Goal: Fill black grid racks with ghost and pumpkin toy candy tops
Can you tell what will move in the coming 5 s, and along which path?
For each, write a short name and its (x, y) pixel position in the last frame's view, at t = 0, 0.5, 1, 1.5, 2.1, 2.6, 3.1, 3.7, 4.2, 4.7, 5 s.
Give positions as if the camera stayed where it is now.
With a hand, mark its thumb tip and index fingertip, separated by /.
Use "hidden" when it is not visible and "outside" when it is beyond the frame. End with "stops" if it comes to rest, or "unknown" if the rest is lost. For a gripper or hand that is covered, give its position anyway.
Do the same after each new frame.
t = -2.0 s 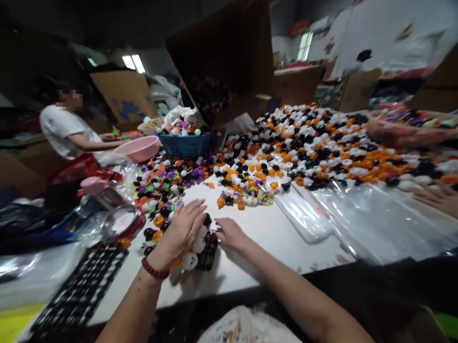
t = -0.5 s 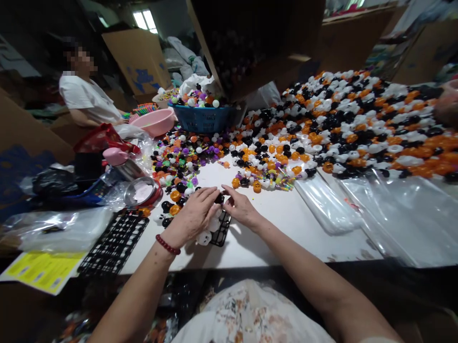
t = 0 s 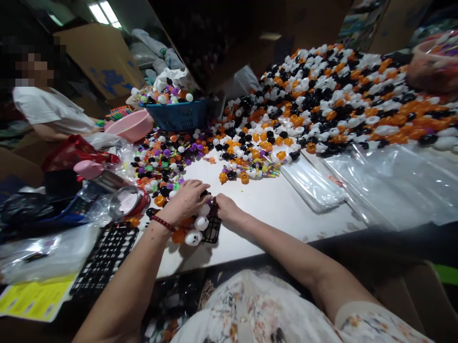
black grid rack with candy toys: (193, 223) (193, 224) (185, 225) (182, 224) (185, 225) (186, 224) stops
white ghost candy toy: hidden hidden hidden (237, 175) (215, 221) (208, 224) (211, 222) (209, 227) (207, 230) stops
white ghost candy toy: hidden hidden hidden hidden hidden hidden hidden hidden (268, 170) (233, 201) (219, 220)
left hand: (210, 196)/(210, 189) (209, 196)/(210, 200) (230, 262)/(238, 248) (219, 252)/(220, 237) (217, 247)/(217, 235) (215, 248)/(218, 235) (216, 247)/(218, 235) (215, 246)/(217, 233) (211, 246)/(212, 233) (204, 255)/(205, 246) (195, 249)/(195, 232)
right hand: (217, 209)/(212, 205) (212, 209)/(209, 209) (239, 173)/(237, 171) (237, 174)/(236, 173) (212, 231)/(215, 228) (213, 231)/(212, 230) (213, 229)/(213, 226) (217, 228)/(216, 226) (266, 178)/(265, 176) (243, 200)/(242, 200) (220, 211)/(222, 212)

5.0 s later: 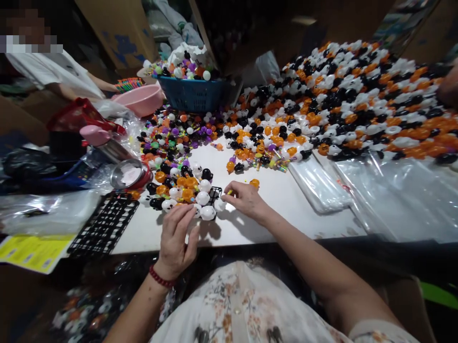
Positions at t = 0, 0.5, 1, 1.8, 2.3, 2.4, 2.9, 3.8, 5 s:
orange pumpkin candy toy: hidden hidden (240, 169) (220, 187) (217, 195) (215, 196) (212, 202) (208, 207) hidden
left hand: (194, 227)/(198, 210) (209, 214)/(214, 193) (210, 210)/(217, 194) (210, 209)/(217, 192) (210, 208)/(217, 189) (211, 209)/(216, 189) (209, 211)/(217, 197) (206, 208)/(215, 195) (202, 212)/(209, 207)
right hand: (223, 195)/(225, 197) (211, 195)/(209, 203) (234, 173)/(236, 174) (217, 200)/(215, 196) (216, 207)/(212, 200) (217, 206)/(212, 201) (214, 212)/(205, 206) (212, 215)/(208, 214) unknown

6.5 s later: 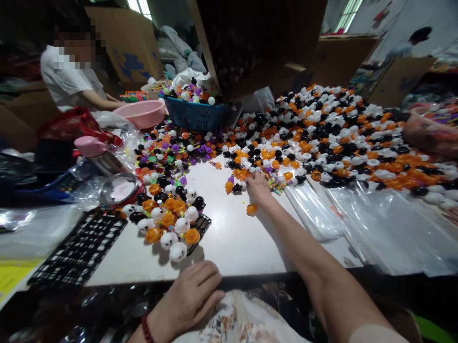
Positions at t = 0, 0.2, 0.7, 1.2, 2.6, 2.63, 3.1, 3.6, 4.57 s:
white ghost candy toy: hidden (256, 179) (212, 223) (200, 216) hidden hidden hidden hidden hidden
orange pumpkin toy with purple collar: (230, 185) (230, 185) (230, 185) (230, 185) (218, 212) (216, 214) (204, 218) (204, 219) (205, 226)
left hand: (220, 292)/(226, 282) (214, 289)/(221, 285) (189, 249)/(197, 227) (196, 243)/(203, 219) (197, 237)/(204, 217) (197, 237)/(205, 216) (197, 237)/(204, 215) (197, 237)/(204, 215) (198, 232)/(212, 221)
right hand: (251, 191)/(247, 182) (251, 190)/(250, 187) (214, 221)/(215, 220) (199, 226)/(195, 228) (209, 223)/(211, 220) (207, 224)/(209, 222) (205, 231)/(199, 222) (206, 231)/(199, 229) (204, 232)/(198, 226)

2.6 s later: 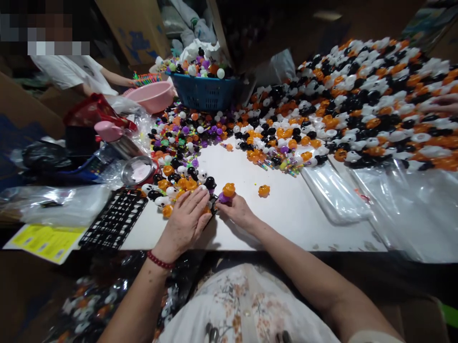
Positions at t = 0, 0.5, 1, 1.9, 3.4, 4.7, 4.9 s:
orange pumpkin toy with purple collar: (227, 193) (215, 197) (215, 198) (217, 205) hidden hidden hidden
right hand: (218, 203)/(220, 201) (217, 209)/(211, 201) (217, 209)/(210, 207) (215, 210)/(210, 205) (263, 173)/(264, 166) (212, 193)/(208, 196) (214, 197)/(207, 196)

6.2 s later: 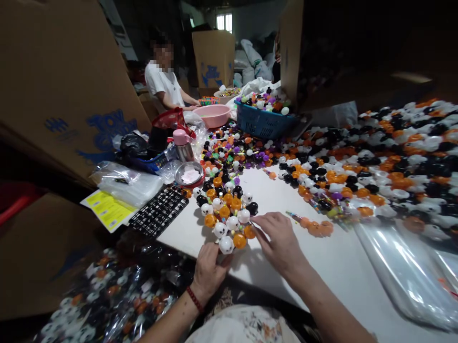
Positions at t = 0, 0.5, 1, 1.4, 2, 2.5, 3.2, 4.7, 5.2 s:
white ghost toy with purple collar: hidden hidden hidden hidden hidden hidden (289, 196) (253, 217) hidden
left hand: (230, 255)/(225, 254) (233, 247)/(228, 245) (233, 247)/(228, 244) (233, 247)/(230, 246) (235, 248)/(231, 242) (233, 246)/(231, 243) stops
right hand: (256, 226)/(251, 220) (247, 229)/(240, 229) (249, 226)/(242, 221) (253, 223)/(243, 215) (254, 220)/(246, 210) (251, 221)/(241, 212) (298, 195)/(305, 189) (295, 197)/(299, 189) (254, 216)/(251, 206)

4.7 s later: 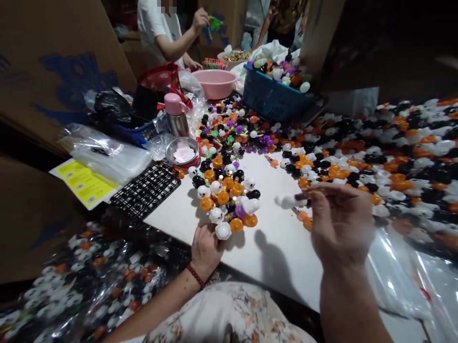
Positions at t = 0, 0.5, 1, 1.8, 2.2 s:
right hand: (312, 196)/(317, 186) (256, 210)/(253, 198) (235, 201)/(232, 202) (259, 191)/(257, 185) (245, 192)/(244, 194)

